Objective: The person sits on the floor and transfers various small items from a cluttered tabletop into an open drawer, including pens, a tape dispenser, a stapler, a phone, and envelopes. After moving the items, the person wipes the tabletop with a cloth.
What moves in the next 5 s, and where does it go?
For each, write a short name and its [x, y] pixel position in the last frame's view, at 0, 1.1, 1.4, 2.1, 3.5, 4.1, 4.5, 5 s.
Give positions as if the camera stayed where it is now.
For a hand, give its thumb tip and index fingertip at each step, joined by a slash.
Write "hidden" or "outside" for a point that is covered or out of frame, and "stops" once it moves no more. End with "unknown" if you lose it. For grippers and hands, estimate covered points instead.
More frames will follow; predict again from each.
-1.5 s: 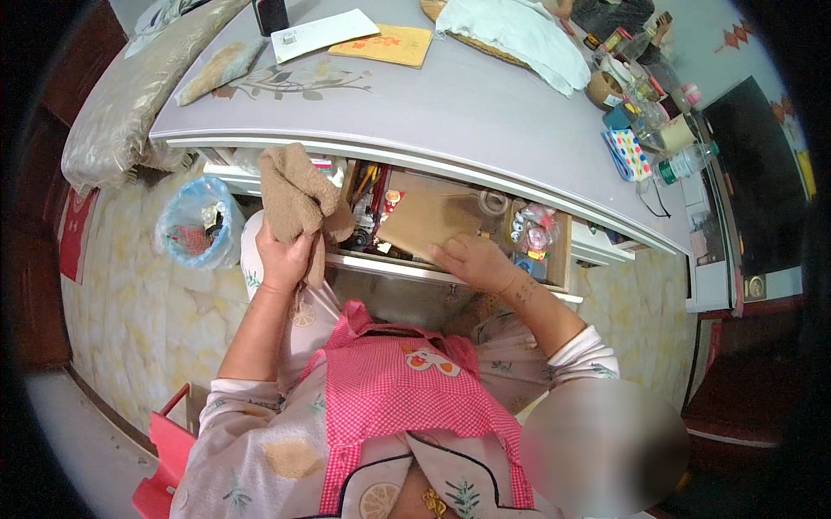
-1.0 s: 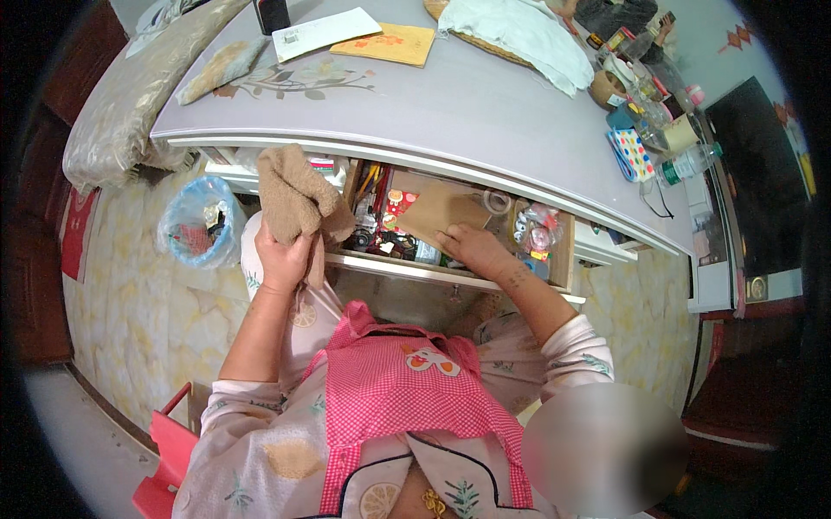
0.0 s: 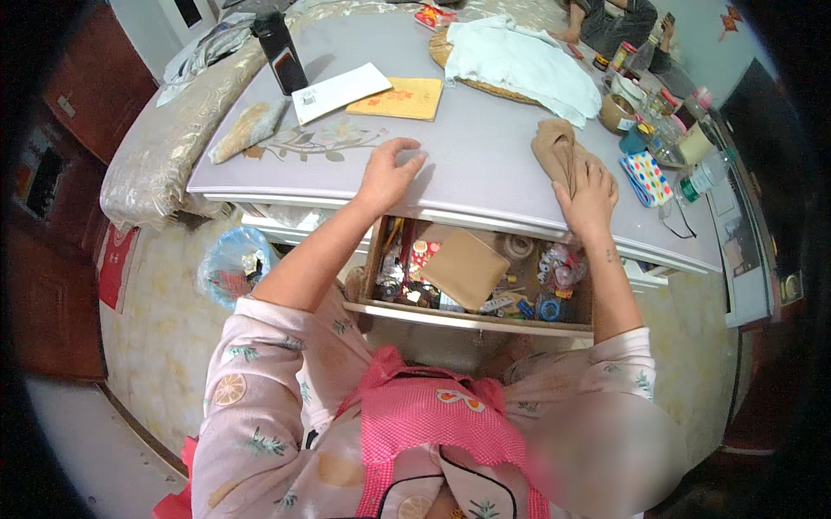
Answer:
yellow booklet with red print: [397, 97] [448, 227] [472, 295] [455, 266] stops
white envelope: [340, 92] [340, 92] [340, 92] [340, 92] [346, 109] [401, 177] [449, 292] [451, 260]
left hand: [422, 159]/[415, 147] [425, 267]/[443, 246] [443, 306]/[452, 298] outside [357, 128]/[344, 114] [403, 224]/[403, 184] [425, 316]/[453, 297] [453, 279]/[469, 263]

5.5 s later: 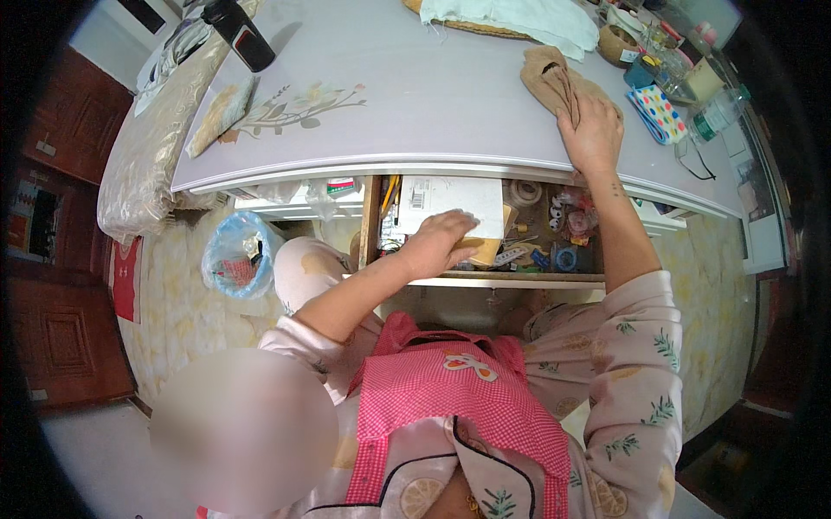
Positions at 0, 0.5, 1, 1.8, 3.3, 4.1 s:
brown cloth: [556, 83] [556, 82] [557, 83] [558, 83] [454, 82] [441, 138]
white-fronted wooden drawer: [488, 244] [484, 245] [485, 227] [490, 197] stops
left hand: [473, 255]/[473, 223] [456, 290]/[462, 267] [460, 258]/[462, 239] [457, 173]/[483, 148] [316, 110]/[294, 91] [337, 106]/[314, 90]
right hand: [564, 111]/[580, 96] [563, 112]/[580, 93] [564, 112]/[580, 94] [563, 114]/[578, 96] [432, 94]/[439, 68] [411, 161]/[429, 146]

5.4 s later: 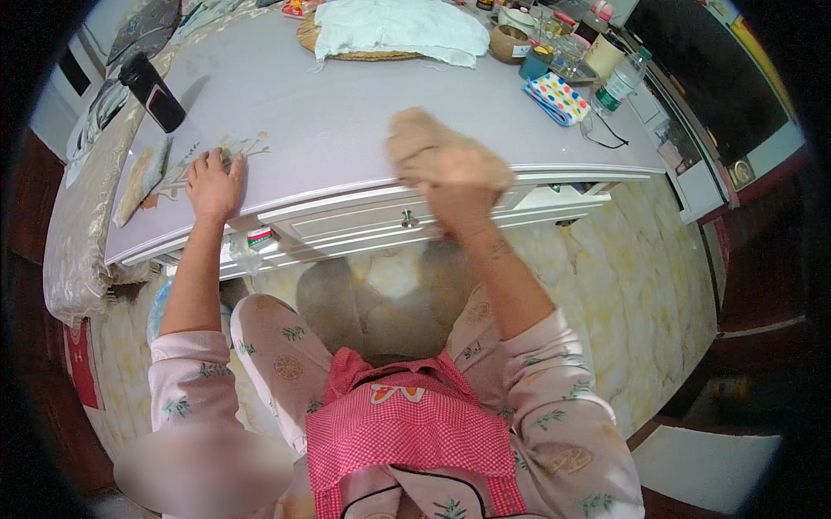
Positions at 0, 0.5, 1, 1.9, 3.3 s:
brown cloth: [444, 153] [519, 186] [443, 203] [416, 210] [538, 194]
right hand: [420, 180]/[433, 161] [492, 174]/[530, 178] [463, 187]/[465, 186] [427, 200]/[422, 193] [549, 182]/[542, 181]

